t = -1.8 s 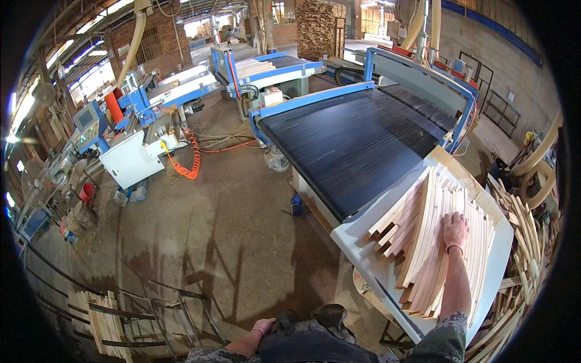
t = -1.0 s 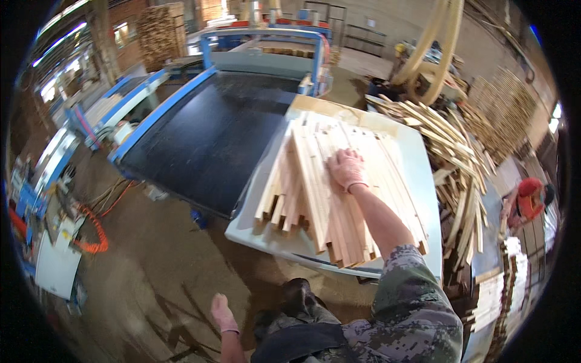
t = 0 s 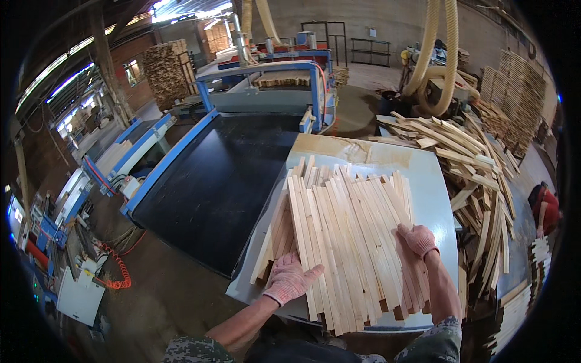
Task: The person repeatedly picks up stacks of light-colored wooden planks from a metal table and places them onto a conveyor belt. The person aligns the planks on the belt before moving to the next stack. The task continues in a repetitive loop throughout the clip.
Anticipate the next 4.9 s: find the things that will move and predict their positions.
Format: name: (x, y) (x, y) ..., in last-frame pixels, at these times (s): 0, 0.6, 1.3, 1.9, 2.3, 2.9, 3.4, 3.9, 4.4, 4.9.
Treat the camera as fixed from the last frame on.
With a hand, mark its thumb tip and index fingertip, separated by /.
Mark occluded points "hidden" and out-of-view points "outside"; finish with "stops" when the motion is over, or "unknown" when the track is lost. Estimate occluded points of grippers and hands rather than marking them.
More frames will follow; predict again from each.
stack of pale wooden planks: (354, 245) (358, 242) (268, 212) (191, 211) (176, 195) (172, 186) stops
stack of pale wooden planks: (277, 227) (277, 227) (277, 227) (277, 227) (277, 227) (277, 227) (277, 227) (349, 237) (324, 231) (256, 213)
left hand: (321, 269)/(293, 253) (325, 265)/(307, 252) (230, 232)/(228, 217) (164, 213)/(173, 208) (165, 190)/(158, 180) (155, 215)/(168, 212) (230, 239)/(238, 229) (274, 261)/(270, 240) (259, 247)/(250, 220) (197, 220)/(191, 201)
right hand: (400, 225)/(413, 237) (403, 228)/(418, 237) (340, 201)/(357, 213) (227, 215)/(238, 225) (194, 197)/(199, 205) (183, 197)/(190, 202) (328, 214)/(347, 214) (426, 239)/(428, 252) (396, 242)/(402, 258) (303, 228)/(310, 243)

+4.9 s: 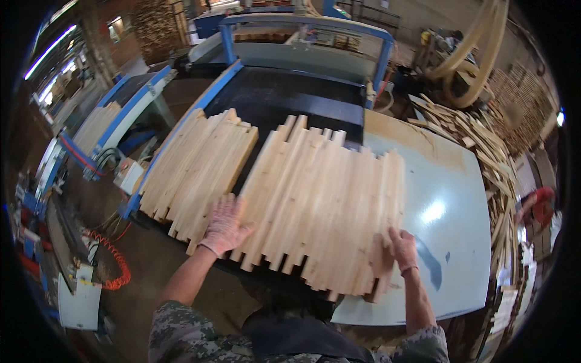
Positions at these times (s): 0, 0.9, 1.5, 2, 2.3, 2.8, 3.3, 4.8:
stack of pale wooden planks: (318, 204) (304, 199) (299, 196) stops
small bundle of pale planks: hidden (370, 215) (399, 231) (388, 225) (404, 219) (403, 213) (403, 231) (403, 251)
left hand: (255, 226)/(238, 197) (240, 209)/(224, 186) (235, 208)/(221, 186) (220, 208)/(206, 185) (156, 192)/(136, 174) (141, 184)/(124, 167) (167, 251)/(183, 251) (337, 311)/(331, 311)
right hand: (392, 230)/(395, 243) (355, 206)/(375, 189) (387, 212)/(406, 194) (368, 218)/(377, 204) (400, 231)/(408, 213) (395, 246)/(413, 227) (386, 248)/(405, 234) outside

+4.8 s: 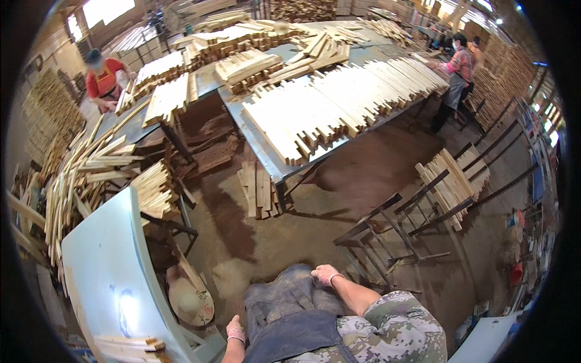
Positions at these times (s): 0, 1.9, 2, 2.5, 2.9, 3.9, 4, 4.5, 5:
stack of pale wooden planks: (295, 120) (291, 118) (288, 120) (295, 119) (290, 124) (231, 157) (210, 163) (133, 238) (123, 277)
left hand: (236, 315)/(239, 320) (247, 145)/(251, 150) (245, 146)/(251, 150) (254, 129)/(257, 140) (258, 144)/(260, 152) (209, 185)/(206, 185) (191, 197)/(187, 195) (134, 285)/(135, 283) (109, 306)/(128, 321)
right hand: (312, 273)/(316, 275) (338, 148)/(350, 148) (335, 152)/(346, 151) (335, 117)/(339, 116) (332, 124)/(330, 126) (280, 124)/(280, 132) (263, 121)/(266, 126) (147, 176)/(146, 179) (113, 221)/(115, 222)

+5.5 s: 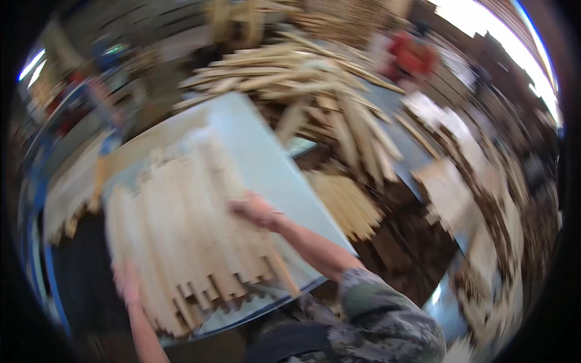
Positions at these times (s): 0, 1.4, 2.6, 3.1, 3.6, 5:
stack of pale wooden planks: (200, 231) (235, 199) stops
small bundle of narrow wooden slats: (478, 287) (478, 287) (478, 287) (479, 289) (480, 296) (499, 278)
left hand: (128, 262)/(119, 259) (330, 288)/(321, 286) (461, 250)/(458, 251) (466, 281)/(471, 269) (462, 290)/(470, 283) (506, 206)/(504, 190)
right hand: (233, 207)/(239, 207) (345, 340)/(341, 345) (456, 283)/(454, 289) (469, 284)/(463, 301) (468, 288)/(461, 296) (482, 258)/(481, 260)

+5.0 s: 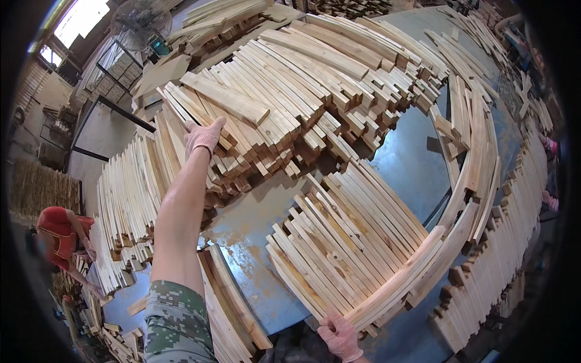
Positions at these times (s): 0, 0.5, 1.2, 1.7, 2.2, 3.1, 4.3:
small bundle of narrow wooden slats: (404, 277) (410, 287) (410, 317) (406, 313) (412, 314) (286, 299) (286, 299)
small bundle of tan wooden planks: (195, 116) (181, 131) (365, 267) (371, 274) (381, 280) (378, 272) (378, 272)
left hand: (221, 122)/(185, 123) (181, 149)/(185, 147) (321, 315)/(325, 269) (330, 320)/(331, 274) (336, 321)/(339, 291) (253, 349)/(250, 339) outside/(218, 361)
right hand: (321, 328)/(327, 311) (308, 330)/(313, 312) (381, 316)/(401, 305) (373, 313)/(390, 303) (369, 307)/(374, 304) (283, 328)/(289, 314) (242, 301)/(257, 296)

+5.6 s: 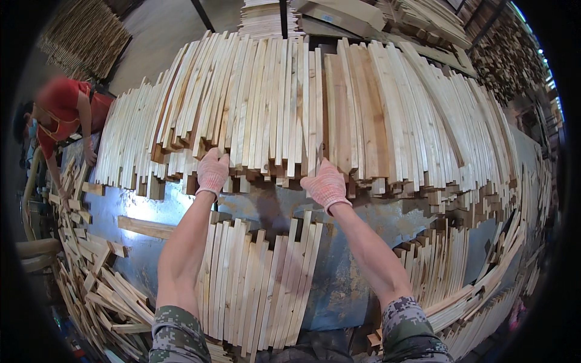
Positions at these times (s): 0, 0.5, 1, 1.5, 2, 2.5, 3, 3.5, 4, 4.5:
small bundle of narrow wooden slats: (458, 307) (458, 307) (458, 307) (458, 307) (458, 307) (458, 307) (458, 307) (447, 335) (445, 329) (430, 324)
stack of pale wooden planks: (271, 104) (277, 138) (274, 135) (273, 207) (283, 261) (442, 276) (434, 273) (435, 276) stops
left hand: (225, 155)/(218, 160) (226, 176)/(221, 170) (209, 158)/(212, 154) (220, 247)/(219, 227) (217, 313)/(203, 272) (423, 282)/(441, 251) (420, 262)/(424, 247) (412, 271)/(416, 255) (430, 265)/(418, 244) (433, 271)/(432, 244)
right hand: (308, 180)/(325, 164) (312, 204)/(334, 183) (305, 189)/(325, 188) (302, 259)/(330, 232) (314, 326)/(340, 287) (403, 317)/(407, 310) (407, 311)/(397, 310) (415, 332)/(412, 334) (413, 330)/(403, 334) (417, 334)/(404, 332)

